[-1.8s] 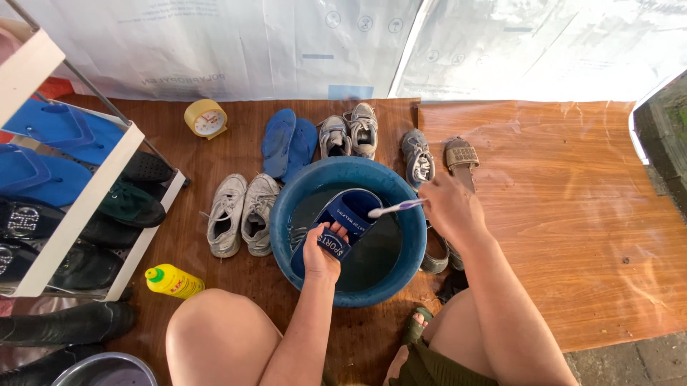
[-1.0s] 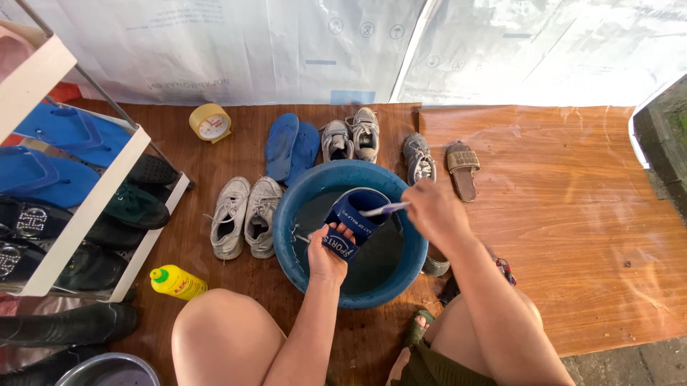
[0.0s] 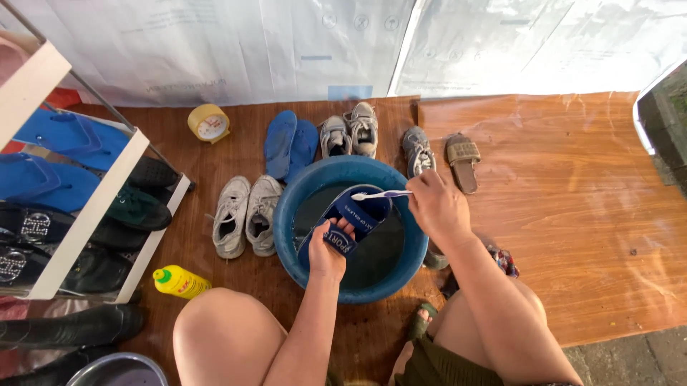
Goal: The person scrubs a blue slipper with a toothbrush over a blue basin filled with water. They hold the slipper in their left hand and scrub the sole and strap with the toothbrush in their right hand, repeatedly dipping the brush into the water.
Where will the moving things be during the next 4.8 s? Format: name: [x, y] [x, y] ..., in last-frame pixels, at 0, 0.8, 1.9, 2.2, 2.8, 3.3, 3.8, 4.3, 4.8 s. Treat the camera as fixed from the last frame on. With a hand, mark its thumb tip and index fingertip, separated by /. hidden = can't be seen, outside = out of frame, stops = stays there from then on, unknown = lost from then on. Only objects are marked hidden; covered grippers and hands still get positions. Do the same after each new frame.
navy blue slide slipper: [348, 222] [349, 223] [344, 222] [354, 224] [345, 206] [350, 211] [349, 207] [352, 206] [340, 209]
white and purple toothbrush: [388, 194] [390, 207] [383, 207] [390, 195] [398, 176] [412, 170] [396, 169] [391, 168] [391, 174]
right hand: [412, 193]/[414, 191] [403, 196]/[415, 203] [388, 203]/[389, 207] [396, 193]/[391, 189] [419, 151]/[414, 152] [443, 146]/[439, 151] [426, 145]/[423, 148] [423, 145]/[421, 149] [422, 149]/[419, 153]

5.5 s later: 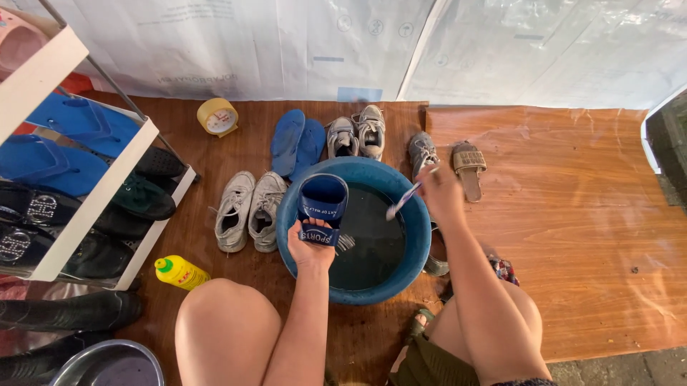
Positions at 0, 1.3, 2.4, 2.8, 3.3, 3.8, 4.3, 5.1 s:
navy blue slide slipper: [321, 210] [344, 213] [346, 212] [354, 214] [359, 215] [356, 209] [353, 216] [351, 195]
white and purple toothbrush: [409, 194] [396, 188] [392, 188] [389, 188] [388, 184] [384, 174] [392, 180] [368, 195]
left hand: [297, 221]/[303, 224] [317, 220]/[327, 213] [315, 220]/[327, 213] [322, 220]/[334, 215] [327, 220]/[340, 215] [324, 214]/[336, 212] [323, 219]/[333, 219] [322, 209]/[331, 198]
right hand: [423, 171]/[420, 178] [417, 164]/[414, 163] [411, 164]/[406, 168] [402, 167]/[398, 173] [409, 165]/[405, 169] [415, 155]/[408, 160] [425, 158]/[421, 161] [380, 204]/[382, 196]

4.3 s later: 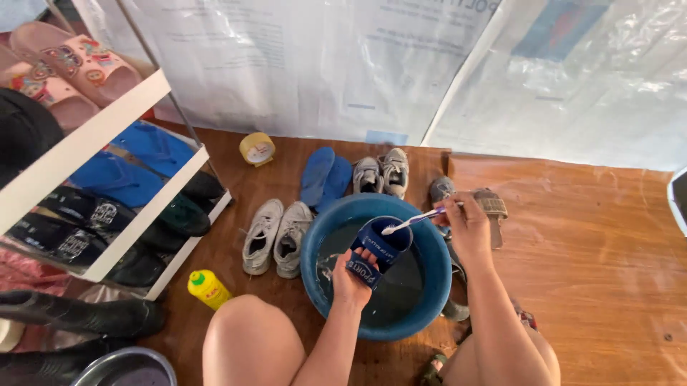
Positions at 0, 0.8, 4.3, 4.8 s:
navy blue slide slipper: [376, 250] [377, 229] [392, 237] [393, 236]
white and purple toothbrush: [418, 219] [396, 231] [439, 227] [438, 227]
left hand: [346, 250]/[356, 251] [348, 240]/[357, 230] [367, 237]/[386, 223] [365, 235]/[385, 223]
right hand: [451, 201]/[446, 203] [407, 239]/[409, 233] unknown

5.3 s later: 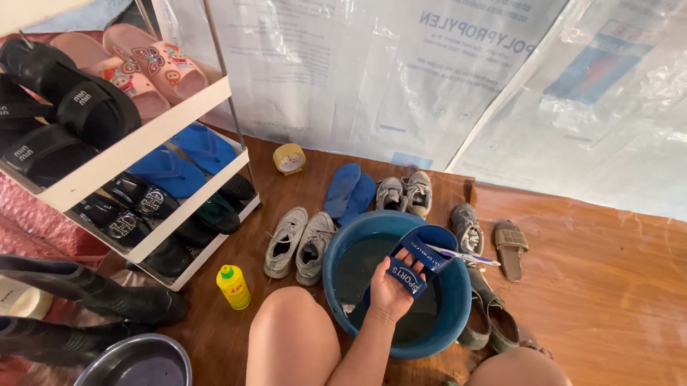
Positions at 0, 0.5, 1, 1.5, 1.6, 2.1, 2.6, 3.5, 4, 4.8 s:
navy blue slide slipper: [415, 258] [410, 260] [407, 263] [399, 264] stops
white and purple toothbrush: [463, 255] [456, 255] [458, 249] [469, 255] [468, 255] [461, 253] [458, 250] [451, 259] [445, 263] [450, 252]
left hand: [385, 255]/[405, 247] [379, 260]/[401, 249] [376, 262]/[393, 258] [373, 263]/[385, 265] [375, 263]/[387, 267] [376, 263]/[386, 267] [372, 263]/[382, 268] [373, 264]/[380, 268] stops

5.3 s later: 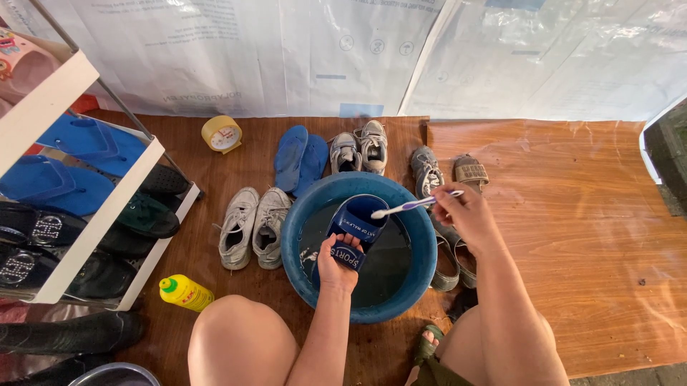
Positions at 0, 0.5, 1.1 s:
white and purple toothbrush: [415, 204] [430, 191] [371, 250]
right hand: [435, 194]/[432, 193] [447, 188]/[446, 192] [379, 241]/[376, 241]

